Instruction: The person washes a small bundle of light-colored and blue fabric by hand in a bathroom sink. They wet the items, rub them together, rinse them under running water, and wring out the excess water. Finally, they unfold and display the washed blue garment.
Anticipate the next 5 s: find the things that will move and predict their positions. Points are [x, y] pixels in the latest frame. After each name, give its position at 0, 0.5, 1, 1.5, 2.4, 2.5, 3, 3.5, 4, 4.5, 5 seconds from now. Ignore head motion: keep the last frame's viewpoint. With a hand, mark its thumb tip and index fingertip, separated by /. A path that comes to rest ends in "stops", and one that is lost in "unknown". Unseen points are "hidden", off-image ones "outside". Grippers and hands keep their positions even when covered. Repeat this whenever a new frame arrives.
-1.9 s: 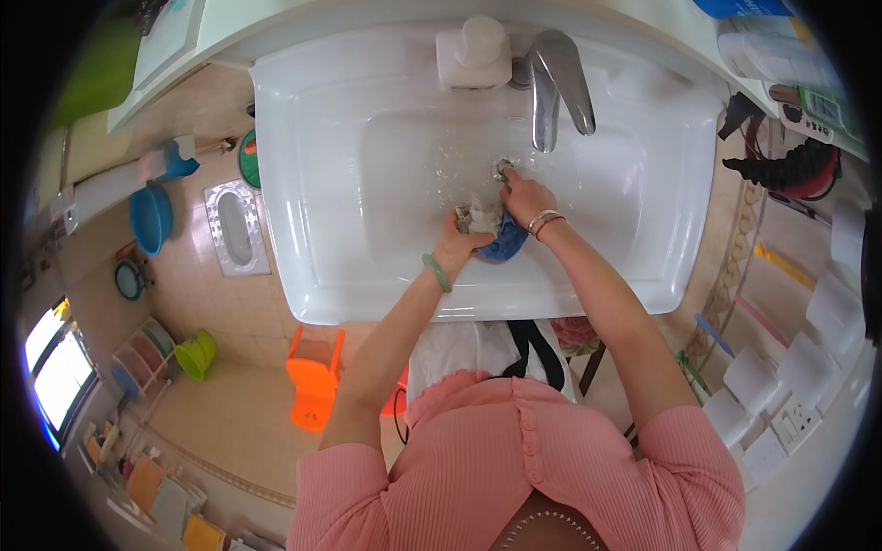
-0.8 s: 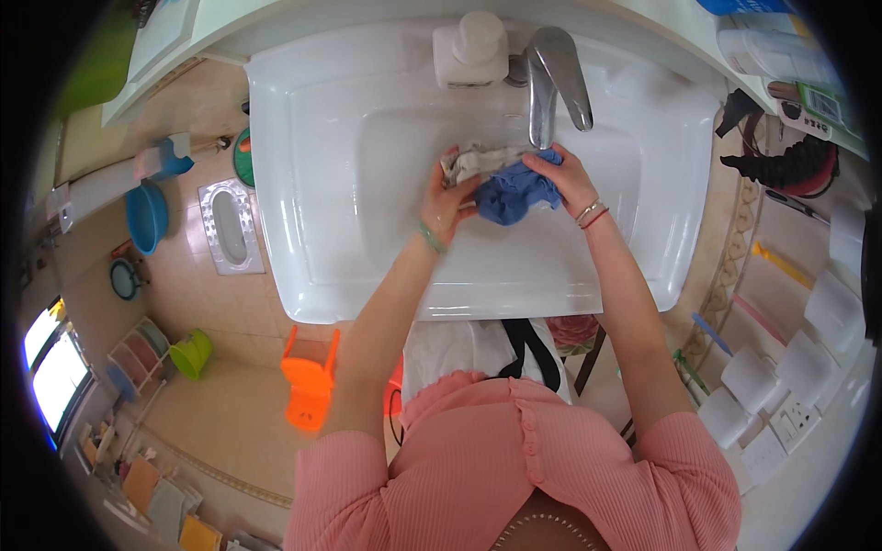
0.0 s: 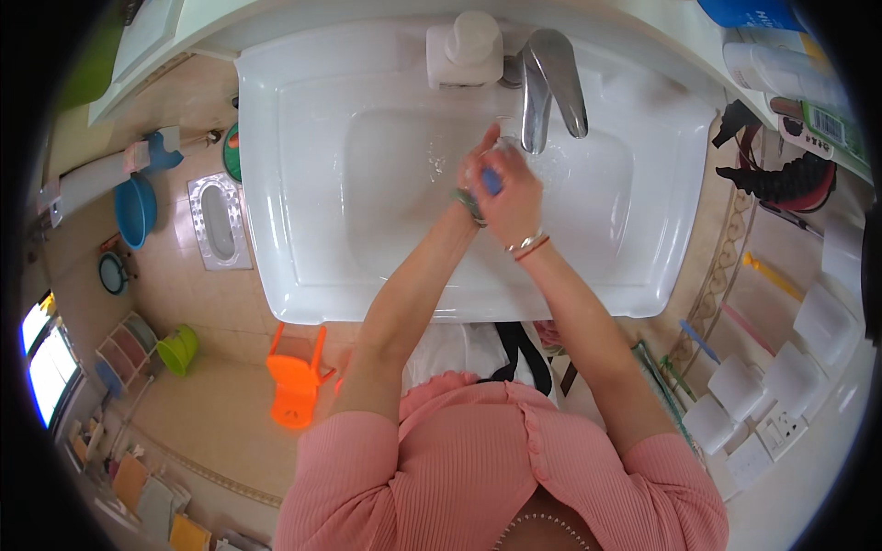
blue garment: [492, 180] [507, 155] [486, 188] [530, 164] [501, 180] [505, 179] [480, 190] [491, 190] [488, 188] [485, 178] [501, 193]
white patterned garment: [502, 147] [478, 155] [498, 139] [499, 164] [485, 148] [479, 169] [473, 142] [470, 151] [480, 163] [472, 138] [477, 143]
left hand: [485, 136]/[498, 138] [461, 146]/[474, 150] [484, 132]/[499, 135] [476, 144]/[495, 143] [465, 132]/[492, 132] [485, 131]/[510, 140] [471, 146]/[486, 142] [477, 145]/[489, 150] [473, 132]/[490, 135] [480, 140]/[489, 146] [484, 141]/[496, 146]
right hand: [472, 167]/[485, 157] [514, 152]/[517, 136] [464, 175]/[475, 165] [507, 118]/[532, 126] [478, 187]/[475, 170] [462, 214]/[458, 200] [474, 154]/[482, 151] [483, 152]/[493, 151] [468, 190]/[475, 179] [475, 150]/[485, 152] [496, 147]/[504, 139]

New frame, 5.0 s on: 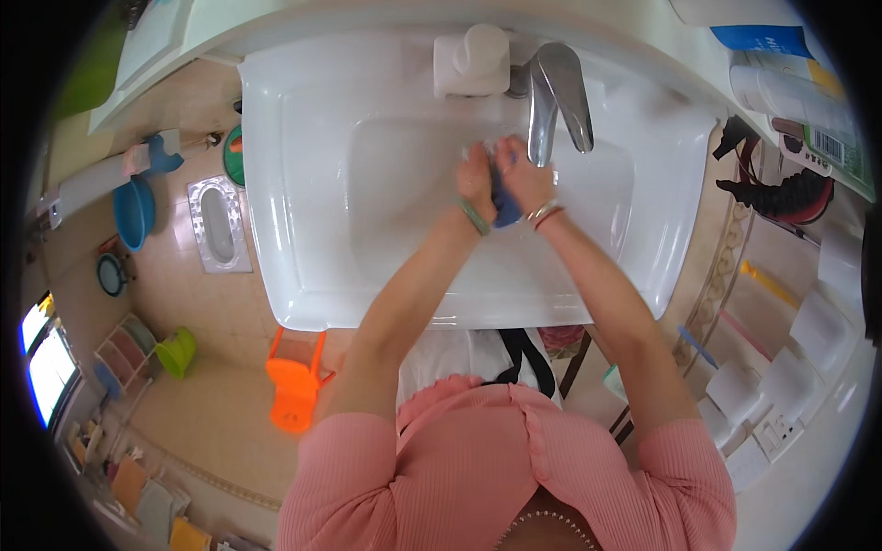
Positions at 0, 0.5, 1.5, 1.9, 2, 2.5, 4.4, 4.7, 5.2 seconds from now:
blue garment: [504, 201] [490, 192] [499, 192] [505, 209] [484, 198] [515, 212] [506, 204] [521, 187] [513, 188]
white patterned garment: [481, 152] [483, 165] [485, 159] [491, 158] [484, 148] [492, 183] [493, 162] [484, 145] [503, 156]
left hand: [487, 150]/[499, 154] [463, 146]/[490, 141] [476, 139]/[496, 140] [484, 148]/[496, 156] [479, 143]/[491, 151] [472, 161]/[486, 166] [494, 145]/[503, 149] [466, 141]/[478, 139] [486, 142]/[496, 144]
right hand: [500, 156]/[508, 147] [468, 198]/[475, 194] [477, 196]/[482, 188] [491, 156]/[501, 161] [479, 164]/[490, 164] [532, 212]/[524, 188] [496, 160]/[501, 162] [538, 174]/[533, 171] [532, 162]/[524, 161]

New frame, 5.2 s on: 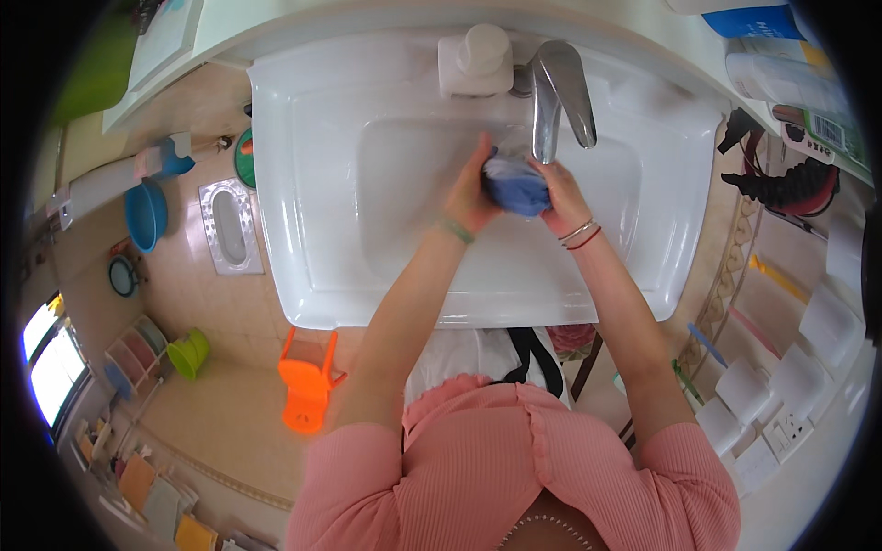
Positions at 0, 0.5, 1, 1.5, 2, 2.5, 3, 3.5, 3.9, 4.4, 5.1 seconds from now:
blue garment: [517, 186] [516, 184] [527, 187] [519, 233] [530, 211] [526, 205] [547, 250] [555, 264] [554, 279] [531, 260] [519, 263]
white patterned garment: [506, 154] [505, 167] [505, 181] [504, 195] [506, 207] [498, 211] [553, 203] [543, 220] [550, 207] [522, 185] [488, 214]
left hand: [488, 141]/[499, 143] [500, 139]/[506, 156] [499, 149]/[504, 159] [499, 171]/[520, 181] [509, 176]/[535, 180] [496, 183]/[525, 177] [547, 226]/[555, 220] [556, 240]/[586, 249] [564, 258]/[584, 269] [555, 274]/[548, 265] [516, 241]/[561, 269]
right hand: [535, 158]/[527, 159] [519, 148]/[522, 153] [537, 150]/[537, 153] [521, 246]/[508, 225] [545, 192]/[554, 140] [576, 188]/[592, 141] [543, 200]/[552, 169] [601, 239]/[546, 198] [557, 221]/[528, 170] [498, 189]/[501, 208] [556, 213]/[504, 164]

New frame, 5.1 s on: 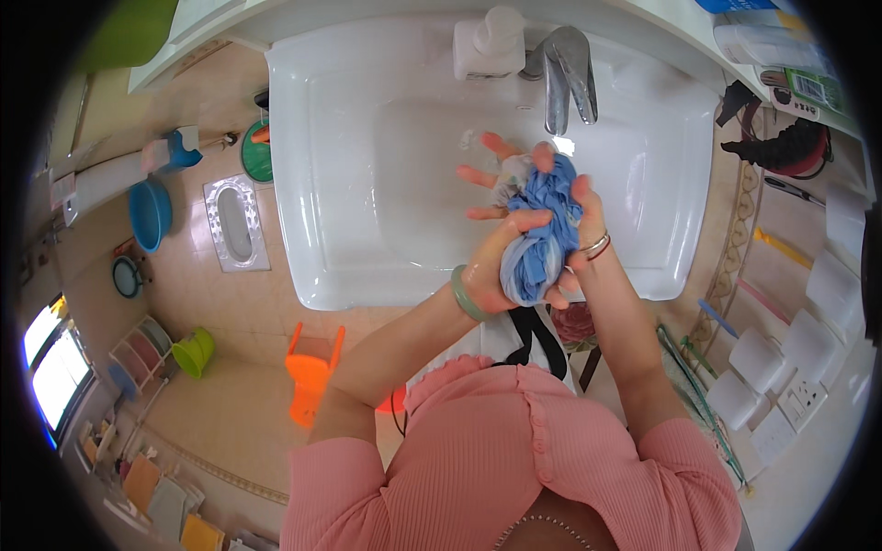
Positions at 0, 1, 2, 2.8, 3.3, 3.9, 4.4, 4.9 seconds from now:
blue garment: [542, 227] [563, 220] [612, 246] [590, 298] [556, 241] [571, 249] [607, 224] [557, 251]
white patterned garment: [511, 180] [471, 146] [503, 270] [496, 354] [416, 287] [472, 273] [501, 281] [523, 276]
left hand: [538, 207]/[580, 235] [416, 174]/[440, 162] [551, 243]/[555, 216] [505, 335]/[481, 311] [459, 243]/[448, 225] [520, 221]/[522, 202] [534, 216]/[555, 229] [548, 210]/[564, 215]
right hand: [576, 177]/[526, 133] [727, 198]/[680, 184] [666, 263]/[654, 240] [660, 266]/[688, 268] [637, 264]/[650, 260] [618, 224]/[619, 202] [614, 244]/[623, 219] [618, 316]/[613, 310]

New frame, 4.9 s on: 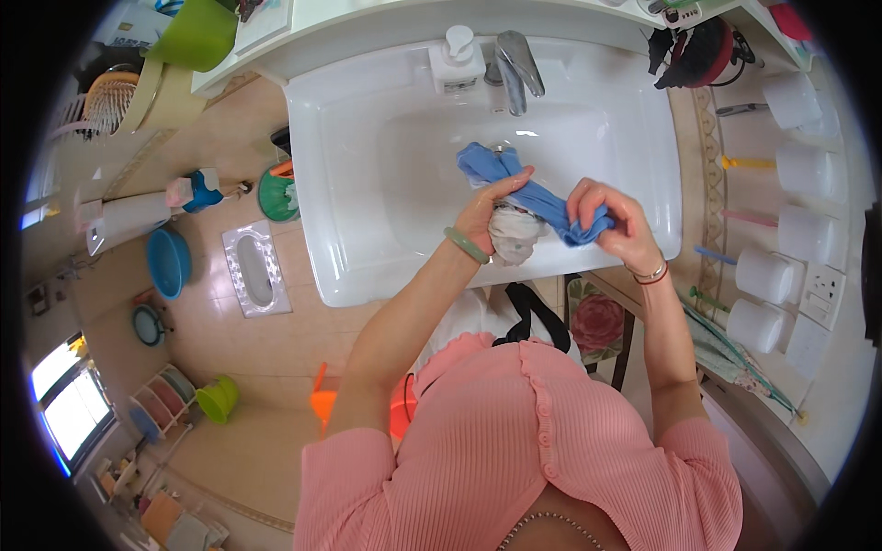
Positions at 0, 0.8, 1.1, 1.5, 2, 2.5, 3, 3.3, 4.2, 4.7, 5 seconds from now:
blue garment: [533, 196] [563, 183] [551, 177] [520, 174] [562, 155] [527, 169] [505, 159] [503, 162] [530, 152] [545, 167] [543, 175]
white patterned garment: [514, 231] [547, 275] [525, 262] [500, 252] [555, 263] [474, 233] [404, 127] [420, 108] [470, 239] [480, 242] [485, 235]
left hand: [521, 168]/[538, 176] [579, 198]/[581, 223] [564, 215]/[546, 229] [538, 199]/[527, 216] [563, 155]/[553, 197] [543, 199]/[523, 203] [481, 160]/[478, 156] [478, 151]/[476, 145] [526, 180]/[512, 171] [523, 157]/[526, 169] [502, 156]/[505, 147]
right hand: [599, 236]/[588, 223] [562, 150]/[545, 110] [526, 136]/[518, 152] [525, 131]/[511, 139] [527, 160]/[554, 134] [538, 160]/[520, 150] [500, 169]/[508, 161] [492, 183]/[505, 186] [549, 168]/[547, 129] [579, 184]/[580, 135] [580, 188]/[583, 151]

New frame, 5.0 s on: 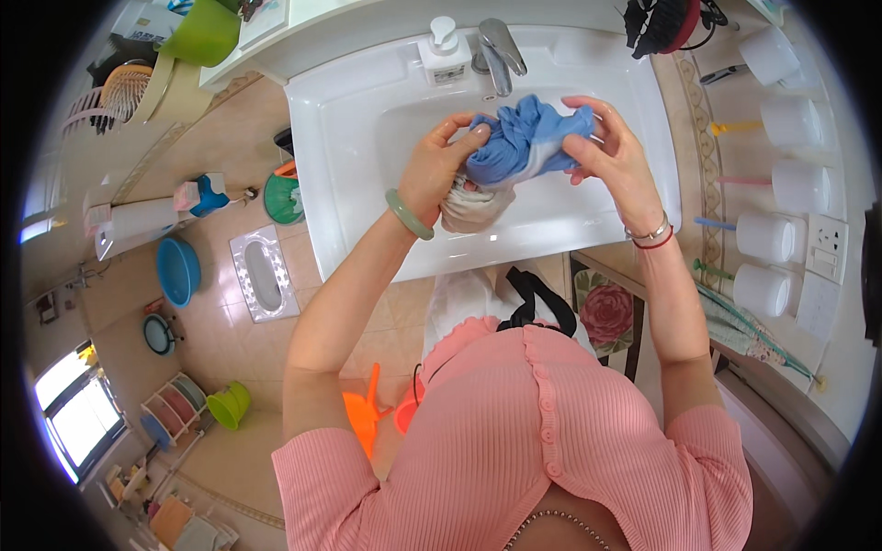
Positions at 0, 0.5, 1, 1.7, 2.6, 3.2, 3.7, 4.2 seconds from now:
blue garment: [526, 141] [630, 185] [506, 123] [409, 239] [385, 224] [375, 227] [368, 219] [354, 226]
white patterned garment: [475, 204] [458, 213] [536, 240] [510, 143] [531, 155] [556, 139] [510, 145] [549, 139]
left hand: [485, 126]/[489, 120] [455, 138]/[465, 144] [562, 149]/[573, 150] [472, 109]/[477, 80] [467, 115]/[495, 139] [506, 177]/[494, 147] [442, 118]/[450, 100] [437, 142]/[453, 108]
right hand: [563, 148]/[563, 115] [634, 138]/[637, 130] [602, 181]/[617, 144] [524, 166]/[532, 127] [613, 109]/[606, 122] [629, 96]/[622, 97] [596, 145]/[593, 131] [644, 127]/[640, 124]

